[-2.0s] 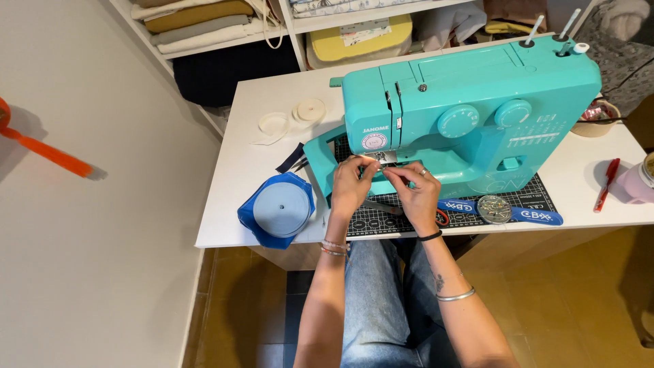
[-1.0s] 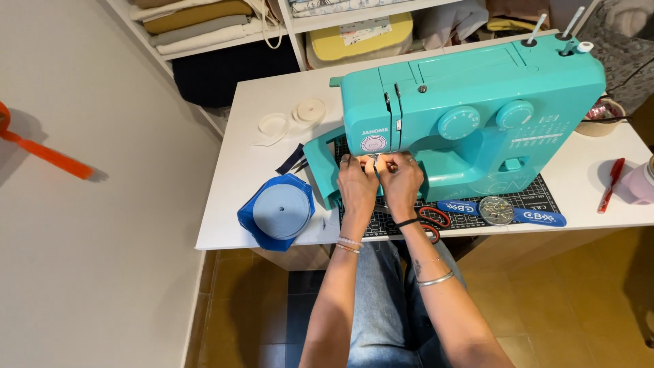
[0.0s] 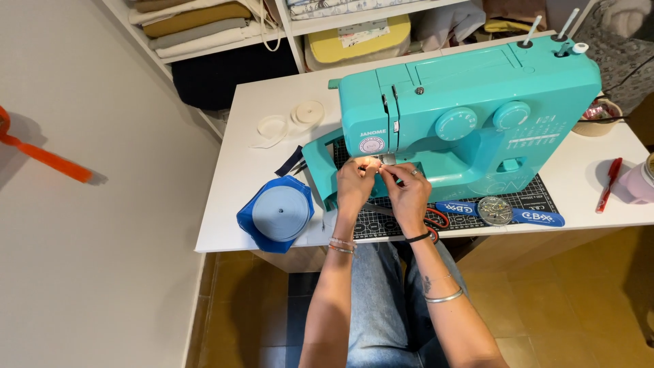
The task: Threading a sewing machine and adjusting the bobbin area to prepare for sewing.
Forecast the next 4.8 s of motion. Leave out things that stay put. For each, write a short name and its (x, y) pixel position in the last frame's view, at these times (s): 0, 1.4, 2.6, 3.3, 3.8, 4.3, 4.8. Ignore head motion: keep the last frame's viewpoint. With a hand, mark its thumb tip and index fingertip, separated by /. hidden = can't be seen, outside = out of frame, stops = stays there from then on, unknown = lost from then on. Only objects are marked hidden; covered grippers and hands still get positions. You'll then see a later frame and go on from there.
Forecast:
left hand: (378, 163)/(376, 167) (368, 158)/(362, 161) (368, 158)/(362, 162) (371, 156)/(363, 160) (371, 157)/(364, 160) (370, 159)/(364, 161) (372, 158)/(370, 161)
right hand: (383, 170)/(383, 168) (379, 162)/(380, 160) (379, 160)/(380, 158) (379, 158)/(380, 155) (379, 161)/(381, 160) stops

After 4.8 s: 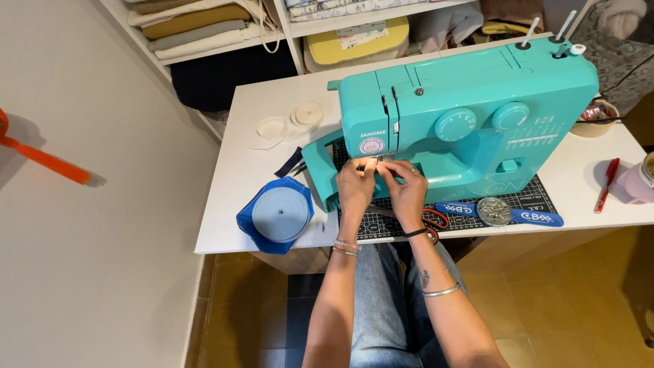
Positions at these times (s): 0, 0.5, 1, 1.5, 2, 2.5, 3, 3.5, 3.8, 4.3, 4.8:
thin white sewing thread: (377, 164) (389, 171) (392, 169) (389, 167) (389, 163) (379, 162) stops
left hand: (372, 160)/(369, 163) (402, 197)/(400, 199) (413, 223)/(412, 227) (390, 168)/(387, 165) (384, 159)/(371, 156) (377, 159)/(370, 162) (375, 157)/(370, 158) (375, 156)/(370, 157) (375, 157)/(371, 158) (374, 161)/(370, 159) (364, 168)/(359, 159)
right hand: (380, 167)/(380, 163) (390, 171)/(389, 168) (392, 172)/(392, 169) (391, 172)/(391, 169) (392, 168)/(392, 165) (383, 163)/(384, 160) (380, 162)/(383, 163) (379, 161)/(382, 162) (379, 162)/(382, 162) stops

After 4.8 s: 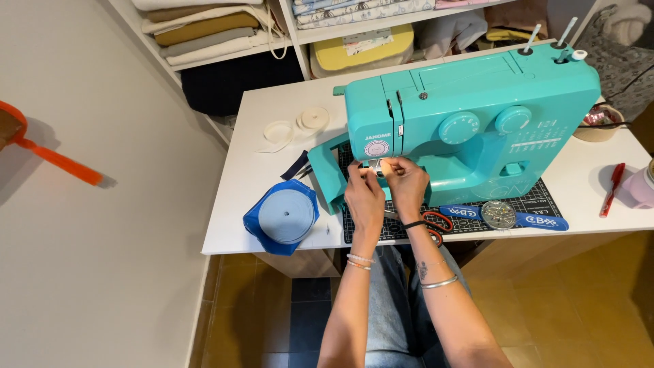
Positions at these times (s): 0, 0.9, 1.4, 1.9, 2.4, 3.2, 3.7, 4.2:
left hand: (367, 171)/(362, 163) (374, 171)/(370, 172) (375, 167)/(370, 173) (376, 166)/(371, 178) (375, 162)/(368, 173) (373, 169)/(366, 167) stops

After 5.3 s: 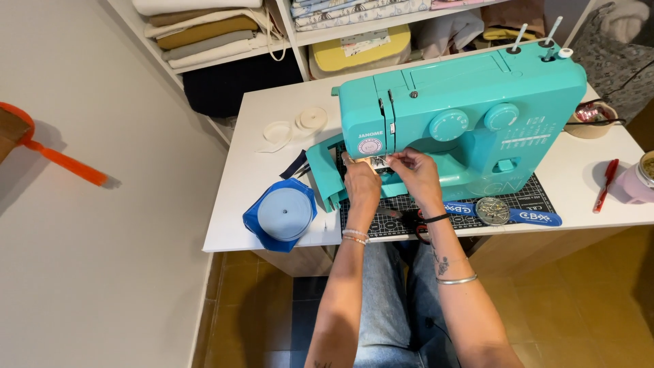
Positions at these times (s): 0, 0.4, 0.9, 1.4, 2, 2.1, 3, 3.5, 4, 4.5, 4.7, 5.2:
thin white sewing thread: (382, 162) (377, 163) hidden hidden hidden hidden (392, 172) (364, 170) (364, 165) (357, 163) hidden hidden
left hand: (373, 175)/(357, 164) (368, 149)/(348, 134) (382, 120)/(387, 111) (404, 102)/(415, 90) (350, 130)/(354, 117) (345, 144)/(340, 123) (395, 227)/(396, 224) (363, 174)/(336, 141) (370, 167)/(360, 164) (363, 157)/(353, 140) (354, 155)/(348, 139) (363, 147)/(354, 133)
right hand: (384, 160)/(385, 159) (382, 166)/(385, 163) (586, 97)/(578, 97) (584, 73)/(574, 57) (582, 81)/(574, 64) (578, 97)/(583, 69) (397, 171)/(396, 166) (583, 57)/(565, 68) (574, 60)/(565, 60) (590, 90)/(596, 69) (587, 93)/(596, 81) (572, 63)/(557, 64)

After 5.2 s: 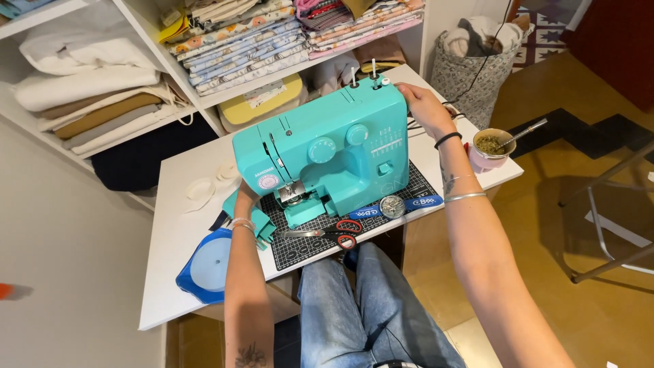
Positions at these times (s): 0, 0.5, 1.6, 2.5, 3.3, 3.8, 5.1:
thin white sewing thread: hidden hidden (267, 210) (286, 198) (288, 195) (280, 213) (250, 174)
left hand: (271, 180)/(262, 170) (276, 168)/(269, 159) (265, 211)/(266, 211) (317, 258)/(320, 258) (339, 286)/(352, 287) (269, 234)/(275, 227) (228, 152)/(234, 154)
right hand: (397, 83)/(391, 85) (413, 90)/(411, 90) (408, 109)/(407, 96) (281, 197)/(289, 193) (299, 194)/(291, 189) (288, 203)/(291, 206) (312, 218)/(292, 203)

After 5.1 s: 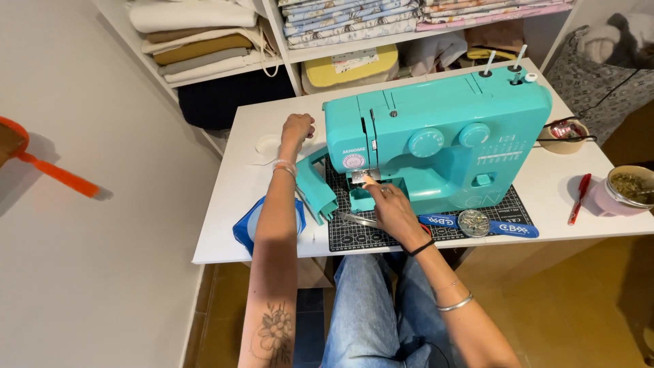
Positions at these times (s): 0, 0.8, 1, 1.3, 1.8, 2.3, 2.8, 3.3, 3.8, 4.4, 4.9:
red and black handled scissors: (380, 225) (395, 229) (396, 232) (396, 226) (398, 224) (390, 223) (401, 230) (399, 223) (405, 232) stops
left hand: (310, 119)/(314, 121) (336, 168)/(343, 158) (338, 163)/(338, 148) (342, 125)/(338, 118) (343, 116)/(345, 109) (352, 190)/(346, 189) (350, 221)/(347, 224) (299, 155)/(302, 158) (265, 73)/(257, 75) (308, 146)/(309, 124) (326, 136)/(316, 118)
right hand: (381, 211)/(365, 191) (389, 168)/(397, 177) (387, 166)/(399, 167) (386, 152)/(398, 156) (387, 144)/(395, 150) (382, 214)/(381, 209) (401, 237)/(400, 230) (396, 229)/(394, 227) (326, 218)/(339, 192) (371, 209)/(365, 204) (373, 205)/(372, 206)

